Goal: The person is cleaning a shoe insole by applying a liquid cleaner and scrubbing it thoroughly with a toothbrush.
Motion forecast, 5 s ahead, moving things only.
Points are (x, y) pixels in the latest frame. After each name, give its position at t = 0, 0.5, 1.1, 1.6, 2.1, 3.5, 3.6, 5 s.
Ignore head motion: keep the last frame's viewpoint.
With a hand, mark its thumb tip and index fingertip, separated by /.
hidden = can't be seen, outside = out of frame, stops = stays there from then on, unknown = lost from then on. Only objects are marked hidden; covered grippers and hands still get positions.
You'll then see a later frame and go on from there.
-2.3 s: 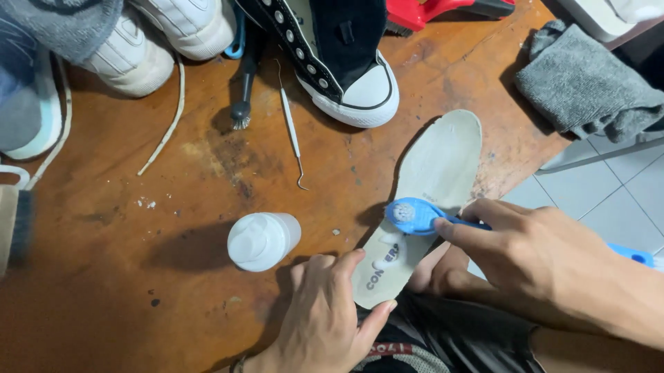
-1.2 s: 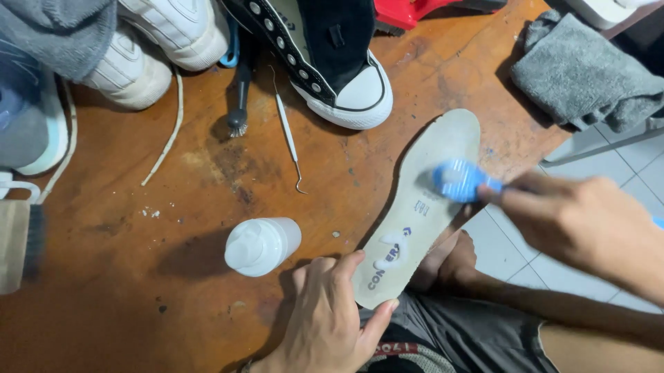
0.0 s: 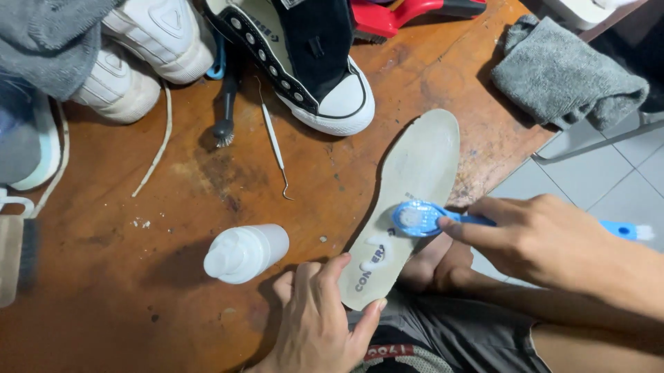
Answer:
beige Converse insole: (408, 203) (391, 198) (408, 209) (406, 206) (398, 196) (401, 197) (403, 199) (405, 200)
blue double-ended scrub brush: (519, 225) (535, 172) (528, 170) (510, 145) (456, 194) (501, 143) (515, 124) (544, 93)
left hand: (381, 300)/(345, 258) (375, 294)/(335, 252) (372, 301)/(342, 255) (378, 295)/(339, 252) (379, 300)/(333, 249) (384, 297)/(336, 248) (386, 298)/(338, 249) (388, 299)/(343, 250)
right hand: (483, 228)/(451, 211) (496, 189)/(470, 173) (470, 190)/(471, 166) (441, 201)/(485, 163) (383, 251)/(420, 210) (432, 215)/(488, 176) (444, 190)/(489, 150) (490, 138)/(531, 107)

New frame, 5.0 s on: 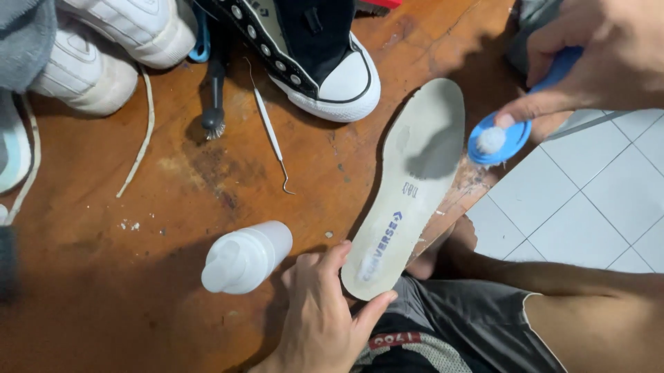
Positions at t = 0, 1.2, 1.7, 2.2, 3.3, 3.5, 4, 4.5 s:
beige Converse insole: (410, 189) (404, 187) (402, 185) (403, 185) (390, 172) (394, 186) (386, 170) (384, 173)
blue double-ended scrub brush: (560, 66) (511, 76) (515, 56) (505, 68) (441, 160) (497, 89) (422, 171) (429, 171)
left hand: (393, 292)/(345, 244) (389, 292)/(342, 242) (390, 292)/(342, 243) (390, 292)/(341, 242) (385, 287)/(334, 238) (390, 288)/(336, 237) (389, 289)/(330, 237) (387, 289)/(328, 235)
right hand: (500, 118)/(545, 82) (444, 140)/(501, 90) (452, 128)/(493, 77) (448, 140)/(493, 85) (370, 232)/(432, 192) (397, 180)/(456, 133) (344, 241)/(410, 205) (339, 254)/(401, 208)

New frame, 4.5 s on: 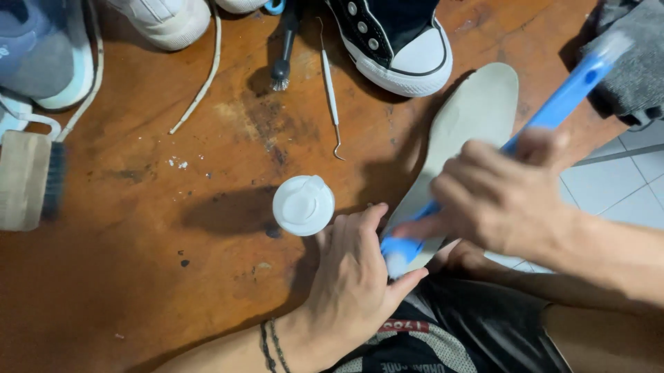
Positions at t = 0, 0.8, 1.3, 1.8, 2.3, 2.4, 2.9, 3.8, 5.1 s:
blue double-ended scrub brush: (503, 155) (544, 93) (506, 121) (510, 165) (583, 115) (528, 163) (592, 98) (585, 96) (548, 107)
right hand: (393, 225)/(462, 190) (418, 180)/(479, 137) (415, 191)/(475, 158) (426, 227)/(488, 186) (468, 186)/(519, 148) (436, 224)/(499, 187) (471, 179)/(534, 143) (468, 172)/(511, 130) (433, 182)/(497, 151)

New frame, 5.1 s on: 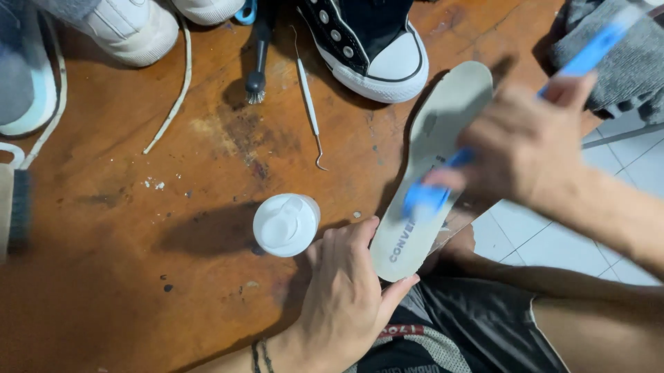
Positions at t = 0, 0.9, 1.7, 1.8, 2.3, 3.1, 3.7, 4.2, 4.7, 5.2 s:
beige Converse insole: (431, 166) (433, 168) (438, 169) (447, 173) (457, 171) (472, 234) (457, 219) (418, 233) (425, 237) (426, 232)
blue double-ended scrub brush: (524, 112) (552, 114) (563, 93) (608, 84) (632, 90) (636, 90) outside (542, 109) (508, 105) (519, 90)
left hand: (414, 277)/(372, 220) (414, 277)/(374, 219) (420, 277)/(381, 220) (422, 275)/(382, 217) (462, 222)/(411, 158) (432, 182)/(550, 221) (474, 226)/(467, 139) (438, 255)/(393, 239) (432, 252)/(396, 242) (437, 250)/(398, 244)
right hand: (418, 190)/(478, 155) (447, 188)/(497, 150) (474, 157)/(517, 121) (575, 99)/(604, 81) (593, 77)/(590, 100) (607, 74)/(597, 100) (587, 101)/(624, 100) (448, 171)/(486, 130) (426, 176)/(487, 144) (432, 163)/(493, 129)

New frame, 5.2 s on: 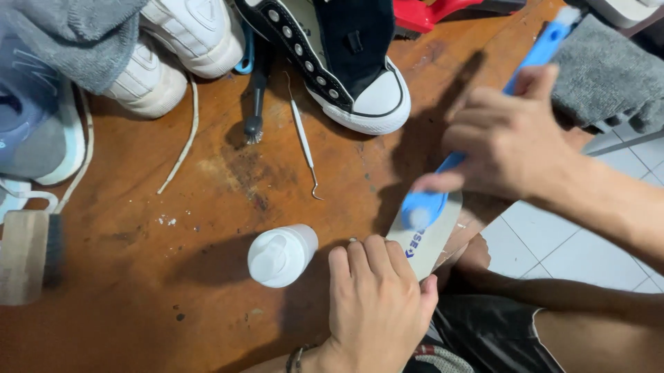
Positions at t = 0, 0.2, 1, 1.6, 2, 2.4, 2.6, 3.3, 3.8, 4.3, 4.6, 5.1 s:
blue double-ended scrub brush: (490, 118) (512, 84) (508, 90) (500, 99) (478, 131) (500, 103) (494, 122) (523, 107) (520, 99) (516, 122) (522, 112) (499, 139)
right hand: (415, 190)/(472, 154) (426, 171)/(478, 131) (432, 169)/(485, 130) (421, 169)/(484, 134) (401, 186)/(471, 161) (410, 168)/(482, 147) (418, 179)/(486, 153) (448, 180)/(494, 145) (450, 171)/(506, 135) (449, 186)/(500, 150) (452, 181)/(504, 144) (451, 211)/(493, 162)

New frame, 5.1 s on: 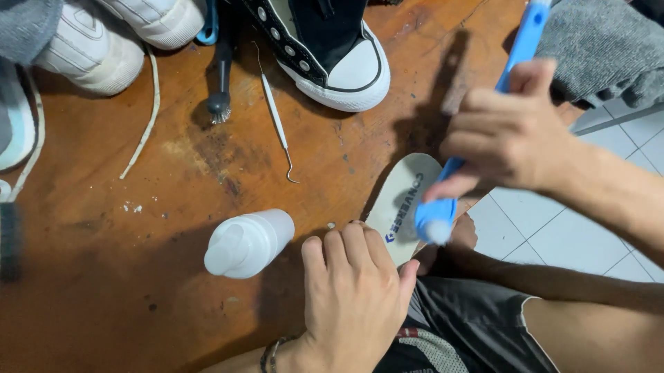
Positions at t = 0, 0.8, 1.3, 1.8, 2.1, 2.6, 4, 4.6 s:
blue double-ended scrub brush: (488, 114) (483, 123) (516, 106) (525, 65) (521, 68) (507, 64) (508, 65) (479, 84)
right hand: (436, 193)/(481, 140) (429, 197)/(468, 145) (443, 196)/(471, 135) (450, 168)/(482, 100) (449, 171)/(484, 101) (443, 162)/(478, 101) (421, 158)/(465, 99) (401, 170)/(446, 111)

